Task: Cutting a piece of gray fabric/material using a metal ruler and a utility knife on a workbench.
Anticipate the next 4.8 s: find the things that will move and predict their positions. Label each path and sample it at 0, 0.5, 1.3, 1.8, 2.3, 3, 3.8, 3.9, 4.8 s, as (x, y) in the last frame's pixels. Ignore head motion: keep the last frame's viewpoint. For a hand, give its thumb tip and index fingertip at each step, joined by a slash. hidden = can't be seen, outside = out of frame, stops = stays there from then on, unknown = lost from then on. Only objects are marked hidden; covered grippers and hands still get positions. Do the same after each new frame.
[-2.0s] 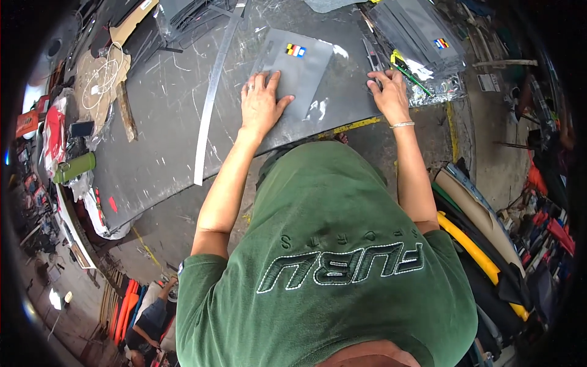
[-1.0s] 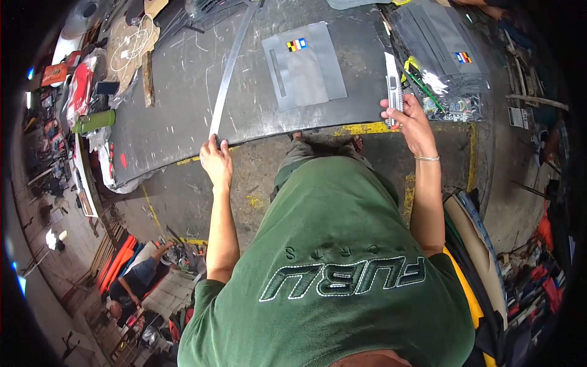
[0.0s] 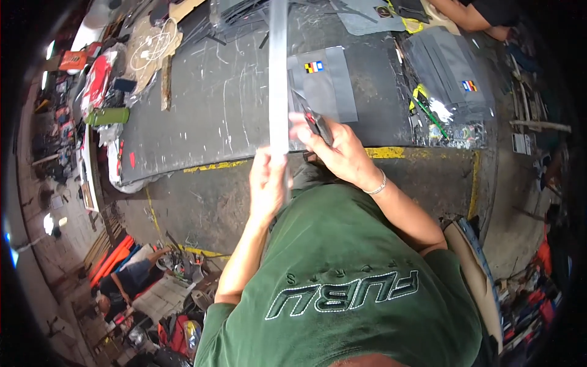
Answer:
long metal ruler: (279, 78) (332, 68) (340, 109) (343, 122) (344, 122) (344, 124) stops
utility knife: (314, 121) (381, 158) (356, 166) (360, 151) stops
left hand: (283, 155)/(286, 154) (316, 132)/(320, 127) (336, 87)/(333, 64) (337, 98)/(337, 66) stops
right hand: (307, 132)/(300, 118) (365, 146)/(371, 156) (348, 160)/(356, 167) (348, 150)/(351, 156) (350, 153)/(353, 161) (350, 146)/(351, 154) stops

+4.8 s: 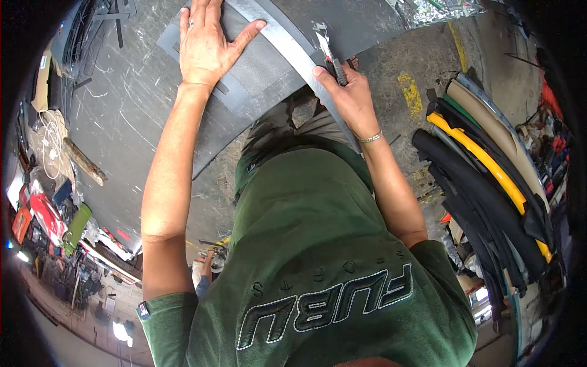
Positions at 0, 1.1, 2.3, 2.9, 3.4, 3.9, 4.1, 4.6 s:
long metal ruler: (296, 57) (279, 38) (280, 38) (291, 39) (282, 38) (279, 35) (277, 33) (274, 30)
utility knife: (336, 68) (337, 69) (338, 71) (341, 64) (324, 47) (314, 39) stops
right hand: (318, 71)/(323, 73) (322, 73)/(333, 84) (321, 73)/(329, 81) (326, 70)/(332, 75) (312, 58)/(313, 65) (306, 54)/(303, 55) stops

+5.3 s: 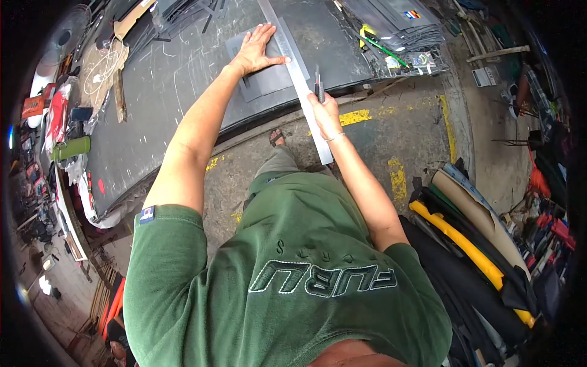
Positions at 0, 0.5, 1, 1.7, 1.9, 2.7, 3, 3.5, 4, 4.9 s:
long metal ruler: (296, 73) (296, 74) (296, 74) (296, 74) (295, 74) (302, 79) (303, 82) (305, 82) (306, 84) hidden
utility knife: (319, 87) (319, 87) (319, 87) (320, 87) (319, 87) (296, 42) (294, 41) (295, 41) (293, 40) (304, 69)
right hand: (309, 94)/(309, 98) (309, 94)/(310, 98) (309, 94)/(310, 98) (309, 94)/(310, 99) (310, 92)/(311, 100) (305, 54)/(304, 36) (302, 49)/(299, 34) (303, 49)/(299, 33) (303, 46)/(301, 31) (315, 83)/(311, 62)

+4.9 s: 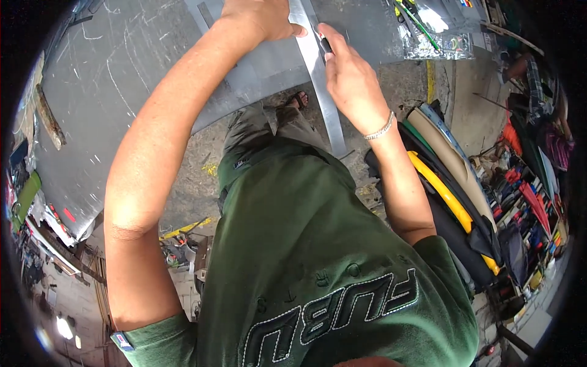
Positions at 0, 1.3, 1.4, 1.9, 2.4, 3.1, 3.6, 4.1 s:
utility knife: (326, 44) (358, 35) (358, 35) (358, 35) hidden hidden hidden hidden
right hand: (332, 58)/(329, 27) (382, 10)/outside (367, 4)/outside outside outside outside outside outside

